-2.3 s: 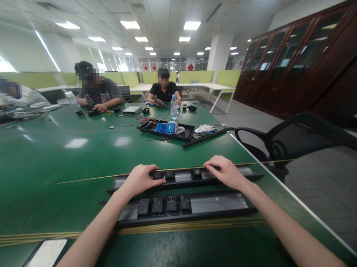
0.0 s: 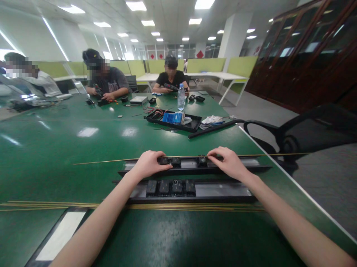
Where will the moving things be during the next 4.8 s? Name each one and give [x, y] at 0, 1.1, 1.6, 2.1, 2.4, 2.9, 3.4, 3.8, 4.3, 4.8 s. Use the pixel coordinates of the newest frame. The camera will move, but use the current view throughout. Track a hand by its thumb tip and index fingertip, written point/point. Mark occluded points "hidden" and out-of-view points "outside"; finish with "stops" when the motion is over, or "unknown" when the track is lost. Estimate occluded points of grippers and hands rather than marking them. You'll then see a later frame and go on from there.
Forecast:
right hand: [211, 157]/[209, 158] [210, 157]/[208, 158] [209, 156]/[207, 158] [210, 156]/[208, 157] [210, 156]/[209, 157] [213, 156]/[211, 158] [219, 156]/[218, 157] [223, 156]/[221, 157] [226, 156]/[224, 157] [231, 156]/[230, 158]

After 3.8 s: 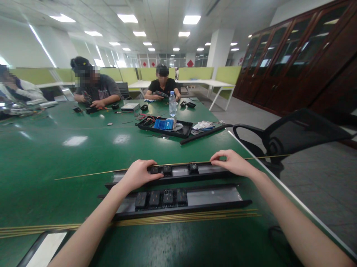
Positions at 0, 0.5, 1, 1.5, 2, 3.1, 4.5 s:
right hand: [212, 161]/[211, 163] [215, 162]/[214, 163] [220, 162]/[219, 163] [225, 162]/[225, 163] [228, 160]/[230, 163] [237, 160]/[238, 162] [251, 155]/[251, 155]

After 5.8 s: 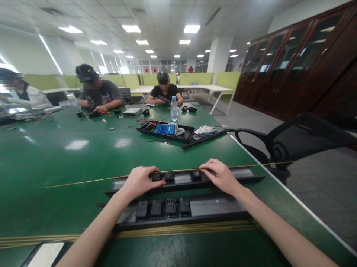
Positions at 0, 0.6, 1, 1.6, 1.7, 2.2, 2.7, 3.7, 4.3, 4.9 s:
right hand: [204, 170]/[200, 169] [203, 170]/[199, 170] [203, 170]/[199, 170] [204, 170]/[199, 170] [203, 170]/[200, 170] [204, 169]/[201, 171] [205, 170]/[203, 171] [206, 169]/[205, 170] [208, 169]/[205, 170] [211, 168]/[209, 169]

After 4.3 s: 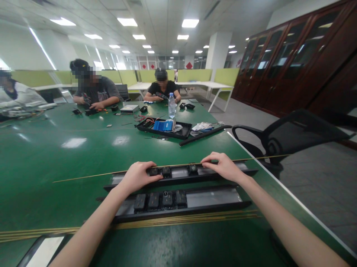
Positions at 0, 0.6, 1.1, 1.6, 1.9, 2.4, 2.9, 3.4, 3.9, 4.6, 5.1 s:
right hand: [204, 163]/[202, 164] [207, 163]/[205, 164] [209, 163]/[207, 164] [211, 163]/[209, 164] [211, 163]/[209, 164] [212, 163]/[211, 164] [213, 163]/[212, 164] [214, 162]/[212, 163] [217, 163]/[214, 163] [220, 162]/[218, 163] [222, 163]/[221, 163]

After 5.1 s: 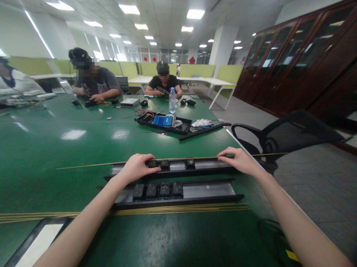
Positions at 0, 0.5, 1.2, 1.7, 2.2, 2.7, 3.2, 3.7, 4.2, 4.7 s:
right hand: [219, 158]/[218, 158] [221, 157]/[220, 158] [227, 157]/[226, 158] [232, 157]/[231, 157] [241, 155]/[239, 154] [235, 155]/[234, 154] [231, 154]/[229, 154] [214, 156]/[210, 153] [200, 159]/[197, 159] [201, 159]/[197, 159]

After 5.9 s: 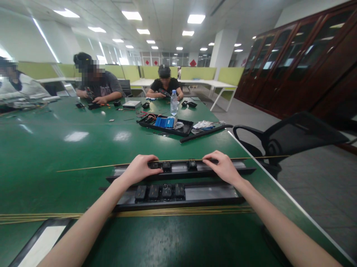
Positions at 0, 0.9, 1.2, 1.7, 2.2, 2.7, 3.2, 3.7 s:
right hand: [205, 160]/[203, 160] [209, 160]/[209, 160] [211, 159]/[211, 160] [214, 160]/[215, 161] [216, 160]/[217, 161] [220, 159]/[221, 161] [223, 159]/[225, 161] [227, 159]/[228, 161]

